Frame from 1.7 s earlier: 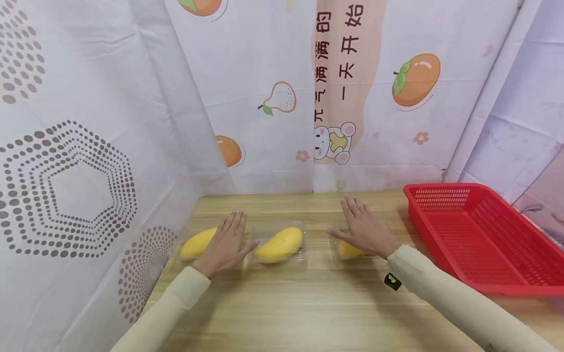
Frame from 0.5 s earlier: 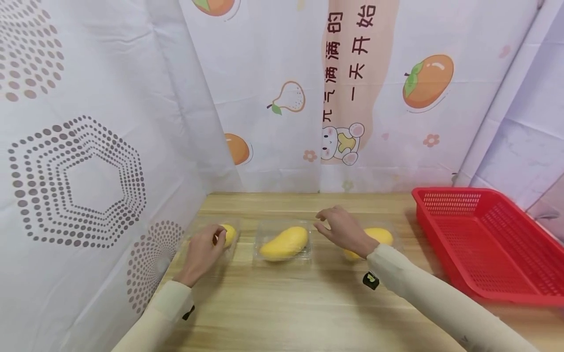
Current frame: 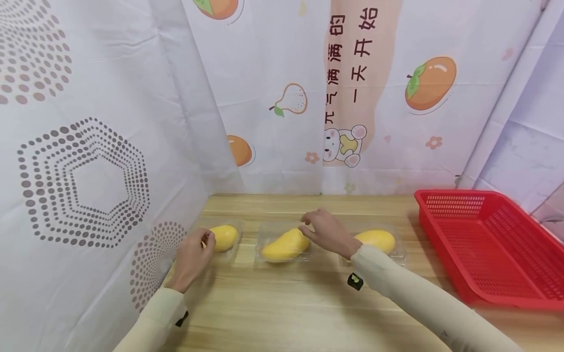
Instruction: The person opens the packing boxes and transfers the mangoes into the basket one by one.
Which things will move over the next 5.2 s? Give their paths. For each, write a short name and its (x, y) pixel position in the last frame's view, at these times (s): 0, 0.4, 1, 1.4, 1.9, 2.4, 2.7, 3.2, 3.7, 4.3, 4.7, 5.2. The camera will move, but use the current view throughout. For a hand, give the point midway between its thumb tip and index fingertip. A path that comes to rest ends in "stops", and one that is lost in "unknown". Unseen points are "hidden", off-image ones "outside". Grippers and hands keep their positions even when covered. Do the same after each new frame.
clear plastic clamshell box: (218, 243) (218, 243) (218, 243) (218, 243) (218, 243) (218, 243) (218, 243) (218, 243) (203, 243) stops
left hand: (207, 239) (192, 246) (176, 252) (166, 256) (163, 260) (172, 261) (174, 260) (180, 257) (182, 256) (182, 256) (182, 258) (178, 256)
right hand: (298, 228) (283, 232) (259, 237) (239, 242) (222, 250) (211, 256) (207, 260) (197, 263) (193, 267) (187, 262) (185, 259) (184, 258)

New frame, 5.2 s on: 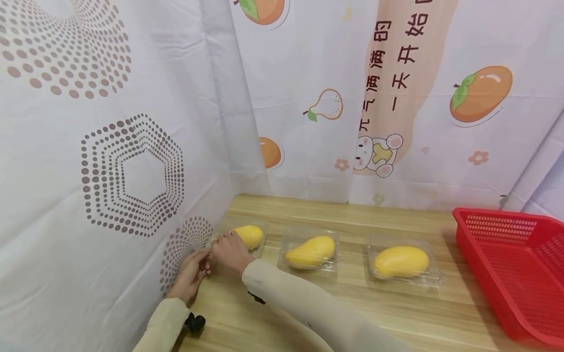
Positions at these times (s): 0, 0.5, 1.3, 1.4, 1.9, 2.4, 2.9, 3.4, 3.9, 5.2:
right hand: (211, 254) (204, 255) (206, 253) (207, 252) (208, 250) (209, 249) (209, 248) (208, 246) (211, 249) (241, 252)

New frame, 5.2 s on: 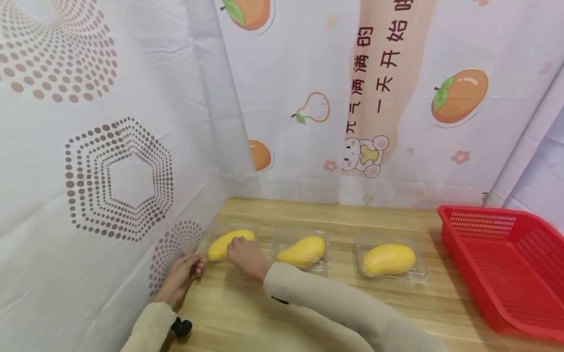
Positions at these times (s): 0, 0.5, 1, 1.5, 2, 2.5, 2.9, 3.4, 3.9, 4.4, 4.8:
right hand: (232, 254) (232, 252) (235, 243) (234, 235) (242, 223) (247, 213) (247, 207) (251, 200) (258, 203) (265, 218) (264, 223)

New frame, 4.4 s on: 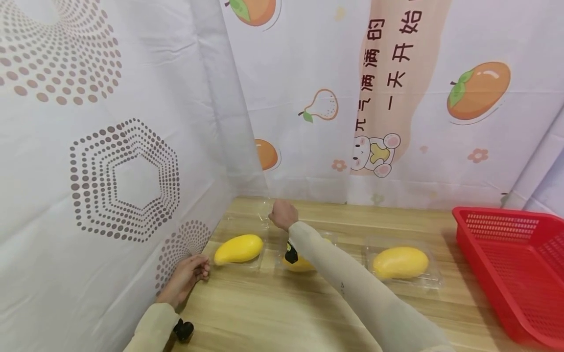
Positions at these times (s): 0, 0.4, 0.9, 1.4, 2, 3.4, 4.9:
right hand: (272, 218) (270, 224) (271, 229) (270, 231) (259, 231) (244, 256) (251, 244)

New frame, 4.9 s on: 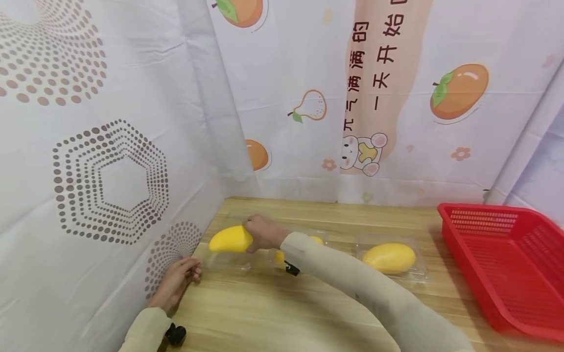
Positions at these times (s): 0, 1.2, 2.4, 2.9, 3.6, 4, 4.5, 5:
yellow mango: (233, 240) (259, 228) (284, 222) (291, 221) (299, 220) (305, 219) (311, 217) (322, 215)
right hand: (242, 244) (270, 232) (294, 227) (301, 226) (309, 226) (315, 225) (322, 222) (333, 221)

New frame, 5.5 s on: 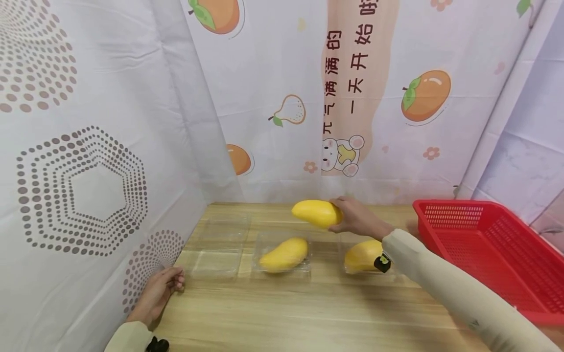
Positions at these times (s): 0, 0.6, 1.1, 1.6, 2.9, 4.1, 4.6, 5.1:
yellow mango: (317, 213) (333, 209) (345, 209) (355, 209) (381, 205) (418, 203) (436, 204) (452, 209)
right hand: (328, 219) (343, 215) (355, 217) (364, 217) (392, 217) (426, 216) (445, 218) (463, 219)

